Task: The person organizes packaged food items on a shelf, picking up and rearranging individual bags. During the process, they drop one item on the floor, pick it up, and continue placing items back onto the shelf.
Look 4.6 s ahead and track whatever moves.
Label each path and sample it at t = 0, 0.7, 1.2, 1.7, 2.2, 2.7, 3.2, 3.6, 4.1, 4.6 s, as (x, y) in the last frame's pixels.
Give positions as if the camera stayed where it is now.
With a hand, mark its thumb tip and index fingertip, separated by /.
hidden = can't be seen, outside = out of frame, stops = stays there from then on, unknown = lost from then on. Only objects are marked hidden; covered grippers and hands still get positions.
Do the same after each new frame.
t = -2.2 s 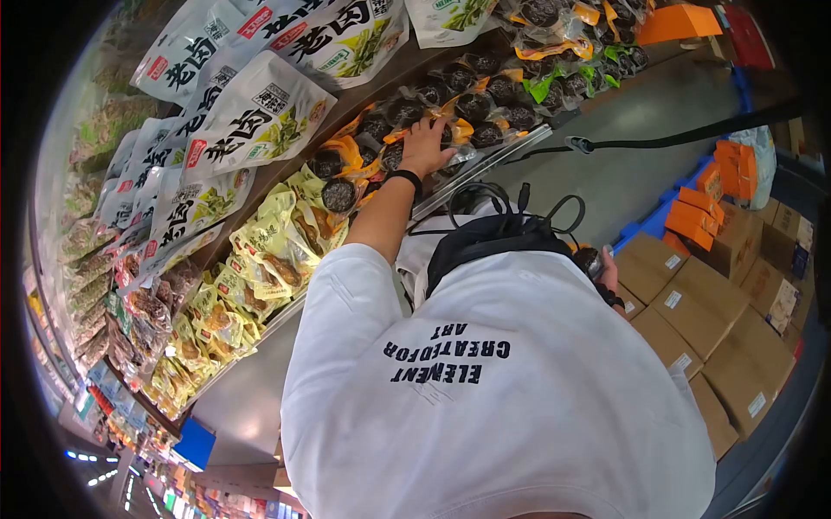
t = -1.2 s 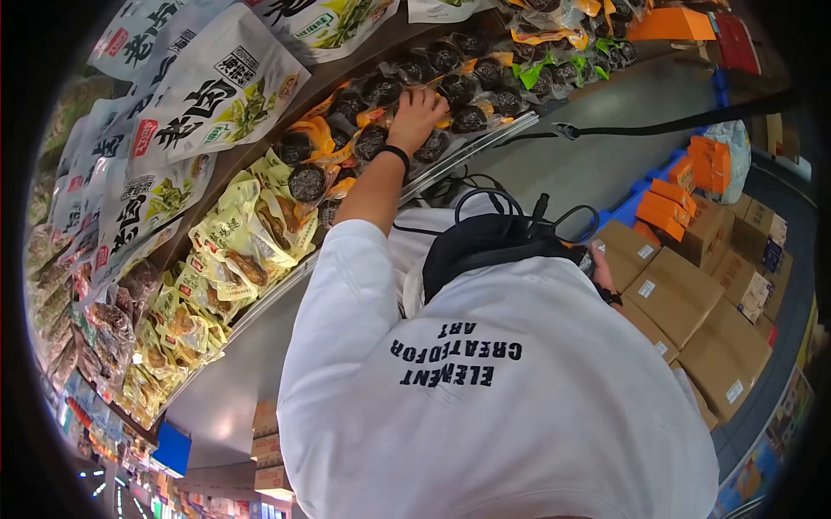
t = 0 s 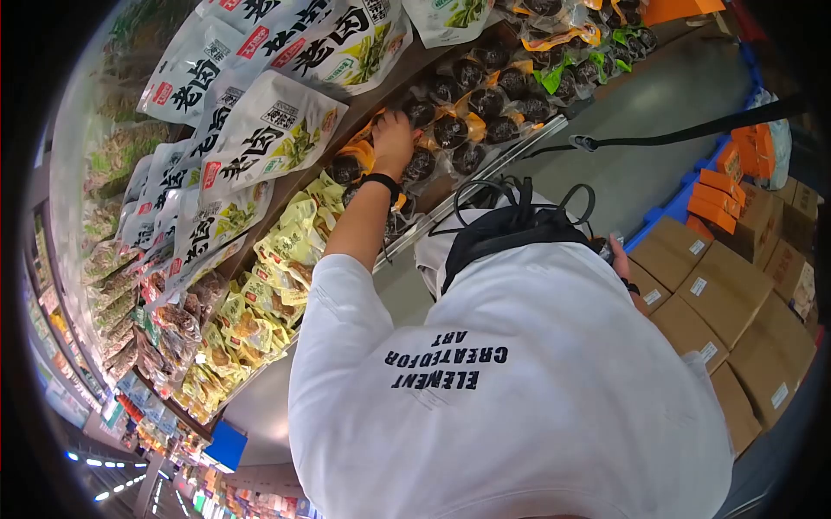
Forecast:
dark round snack in clear and orange pack: (604, 250) (612, 227) (588, 235) (585, 284) (591, 265) (583, 238) (572, 231) (591, 195) (546, 110) (642, 181)
dark round snack in clear and orange pack: (345, 169) (345, 169) (337, 171) (341, 169) (340, 168) (340, 169) (310, 194) (346, 176) (345, 184) (344, 192)
left hand: (408, 129)/(399, 115) (417, 129)/(406, 113) (372, 168)/(364, 150) (383, 154)/(365, 138) (377, 151)/(364, 144) (369, 157)/(368, 155) (294, 194)/(293, 192) (326, 170)/(320, 164) (394, 152)/(395, 139) (320, 246)/(320, 238)
right hand: (611, 234)/(601, 237) (620, 212)/(610, 215) (599, 218)/(587, 222) (599, 270)/(588, 270) (611, 256)/(600, 253) (610, 226)/(596, 221) (592, 220)/(576, 219) (627, 194)/(598, 179) (607, 104)/(580, 96) (670, 181)/(650, 162)

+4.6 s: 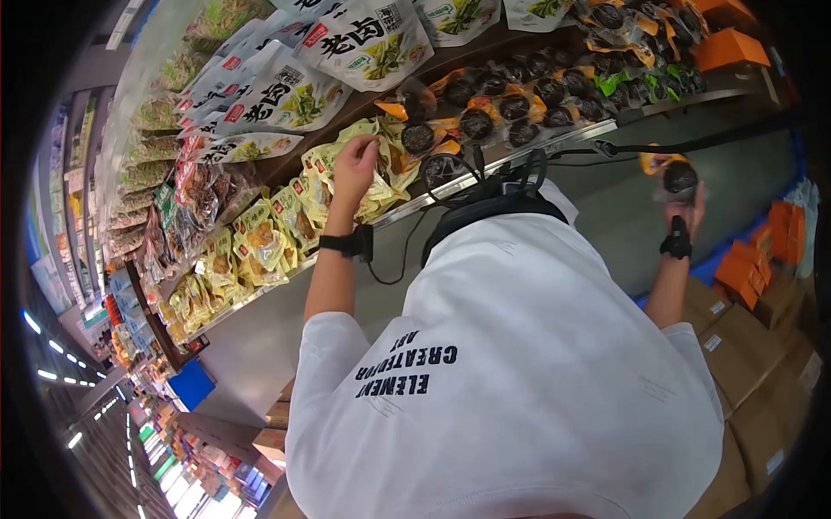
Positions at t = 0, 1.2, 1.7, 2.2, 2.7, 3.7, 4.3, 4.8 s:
dark round snack in clear and orange pack: (678, 178) (538, 44) (584, 81) (596, 94) (589, 116) (610, 125) (561, 113) (524, 98)
left hand: (376, 141)/(377, 137) (507, 35)/(520, 26) (598, 115)/(583, 53) (597, 124)/(600, 57) (594, 119)/(604, 76) (626, 135)/(627, 96) (566, 134)/(554, 80) (529, 119)/(513, 71)
right hand: (702, 179)/(686, 162) (606, 28)/(543, 18) (612, 70)/(584, 61) (610, 88)/(589, 79) (592, 105)/(562, 94) (614, 115)/(590, 93) (565, 82)/(552, 85) (541, 87)/(521, 120)

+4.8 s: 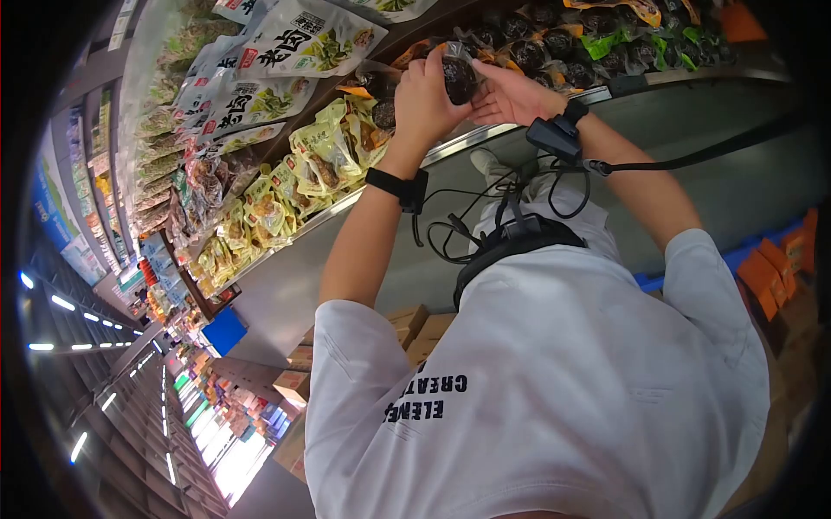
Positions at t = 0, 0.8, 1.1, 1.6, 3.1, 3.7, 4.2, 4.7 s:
dark round snack in clear and orange pack: (457, 78) (455, 116) (463, 114) (455, 113) (463, 116) stops
left hand: (465, 100)/(439, 51) (456, 135)/(455, 96) (459, 135)/(455, 96) (451, 127)/(447, 103) (446, 106)/(448, 83) (409, 110)/(406, 93) (408, 155)/(401, 132) (410, 157)/(402, 128)
right hand: (473, 64)/(463, 100) (466, 91)/(467, 96) (465, 121)/(468, 92) (464, 131)/(457, 94) (476, 121)/(464, 103) (468, 122)/(462, 101) (570, 165)/(590, 155) (574, 278)/(582, 265)

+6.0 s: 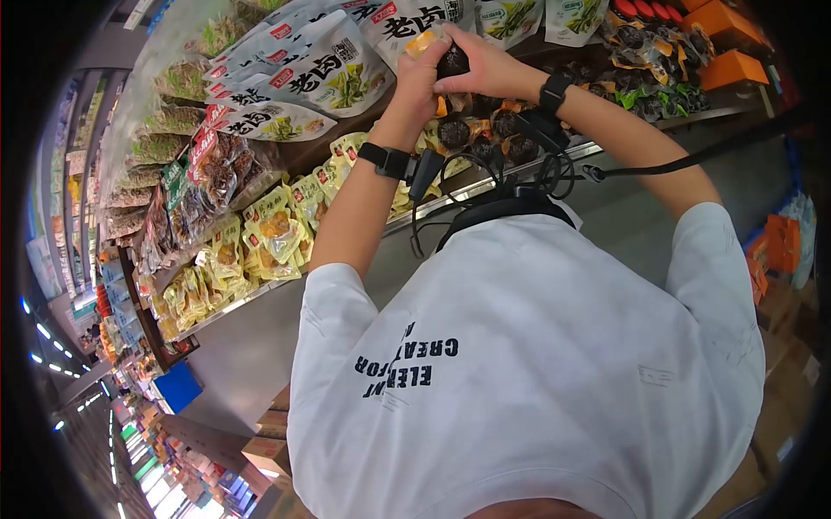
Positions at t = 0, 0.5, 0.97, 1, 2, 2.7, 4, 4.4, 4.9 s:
dark round snack in clear and orange pack: (449, 61) (475, 94) (510, 146) (509, 148) (492, 161) stops
left hand: (446, 43)/(449, 42) (457, 77)/(475, 77) (465, 145)/(464, 140) (469, 144)/(466, 137) (482, 155)/(475, 165) (484, 147)/(482, 162) (489, 149)/(481, 152) (495, 164)/(478, 151) (497, 165)/(484, 153)
right hand: (442, 94)/(438, 35) (477, 113)/(458, 65) (523, 159)/(494, 134) (521, 160)/(492, 135) (489, 153)/(486, 146) (490, 157)/(494, 147) (500, 167)/(497, 150) (501, 165)/(493, 146) (503, 162)/(502, 152)

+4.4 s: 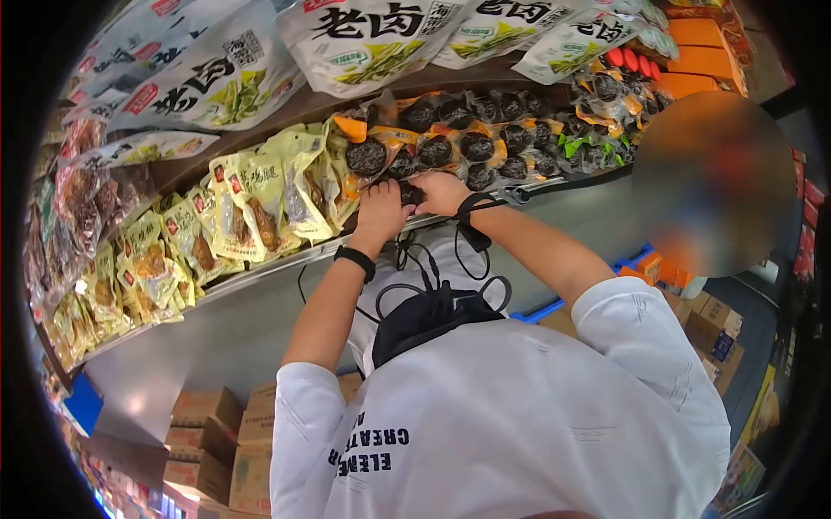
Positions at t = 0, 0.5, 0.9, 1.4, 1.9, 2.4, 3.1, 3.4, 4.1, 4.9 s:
dark round snack in clear and orange pack: (366, 157) (366, 157) (366, 157) (366, 157) (366, 157) (369, 156) (396, 157) (410, 135) (388, 149) (400, 162)
left hand: (410, 206)/(392, 187) (411, 203)/(398, 186) (408, 207)/(403, 191) (411, 218)/(406, 188) (410, 207)/(408, 187) (385, 174)/(370, 133) (418, 180)/(404, 123) (439, 160)/(417, 105) (424, 160)/(387, 130) (418, 176)/(397, 163)
right hand: (419, 210)/(412, 183) (419, 201)/(419, 189) (418, 203)/(413, 184) (418, 208)/(407, 188) (408, 193)/(406, 185) (441, 172)/(435, 166) (489, 148)/(469, 150) (435, 133)/(418, 137) (429, 121)/(400, 136) (442, 169)/(411, 150)

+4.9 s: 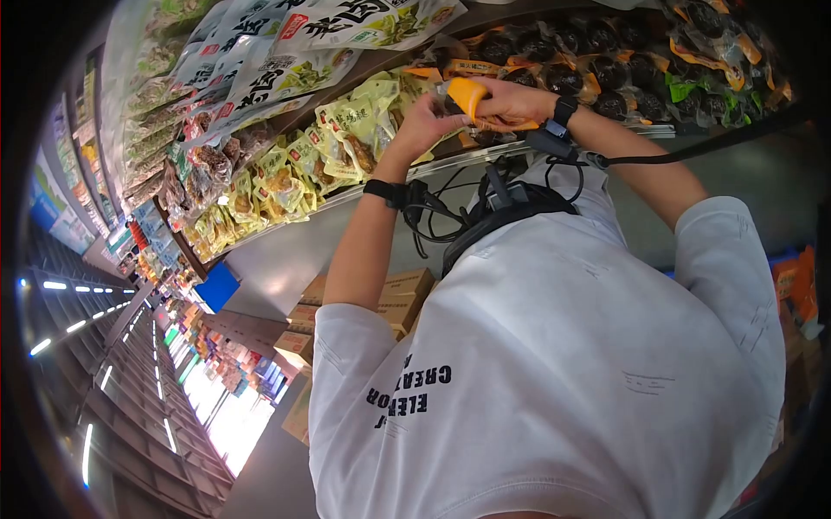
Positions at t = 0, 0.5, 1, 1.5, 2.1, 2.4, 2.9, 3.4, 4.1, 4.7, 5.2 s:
dark round snack in clear and orange pack: (456, 103) (457, 109) (463, 122) (456, 110) (470, 127) (545, 123) (626, 135) (474, 63) (464, 69) (460, 69) (448, 70)
dark round snack in clear and orange pack: (438, 58) (438, 58) (438, 58) (438, 58) (438, 58) (436, 62) (430, 54) (362, 181) (371, 257) (369, 255) (377, 265)
left hand: (464, 117)/(453, 103) (457, 117)/(442, 104) (441, 122)/(439, 119) (450, 117)/(465, 118) (456, 131)/(470, 128) (440, 93)/(420, 75) (424, 68)/(419, 63) (352, 208)/(349, 214) (366, 279)/(367, 284) (364, 277)/(365, 283) (374, 285)/(376, 293)
right hand: (469, 114)/(455, 93) (464, 119)/(461, 112) (471, 123)/(462, 108) (454, 120)/(457, 80) (462, 153)/(464, 104) (527, 144)/(545, 104) (620, 149)/(635, 113) (486, 72)/(447, 53) (485, 79)/(447, 67) (482, 71)/(446, 63) (446, 72)/(428, 55)

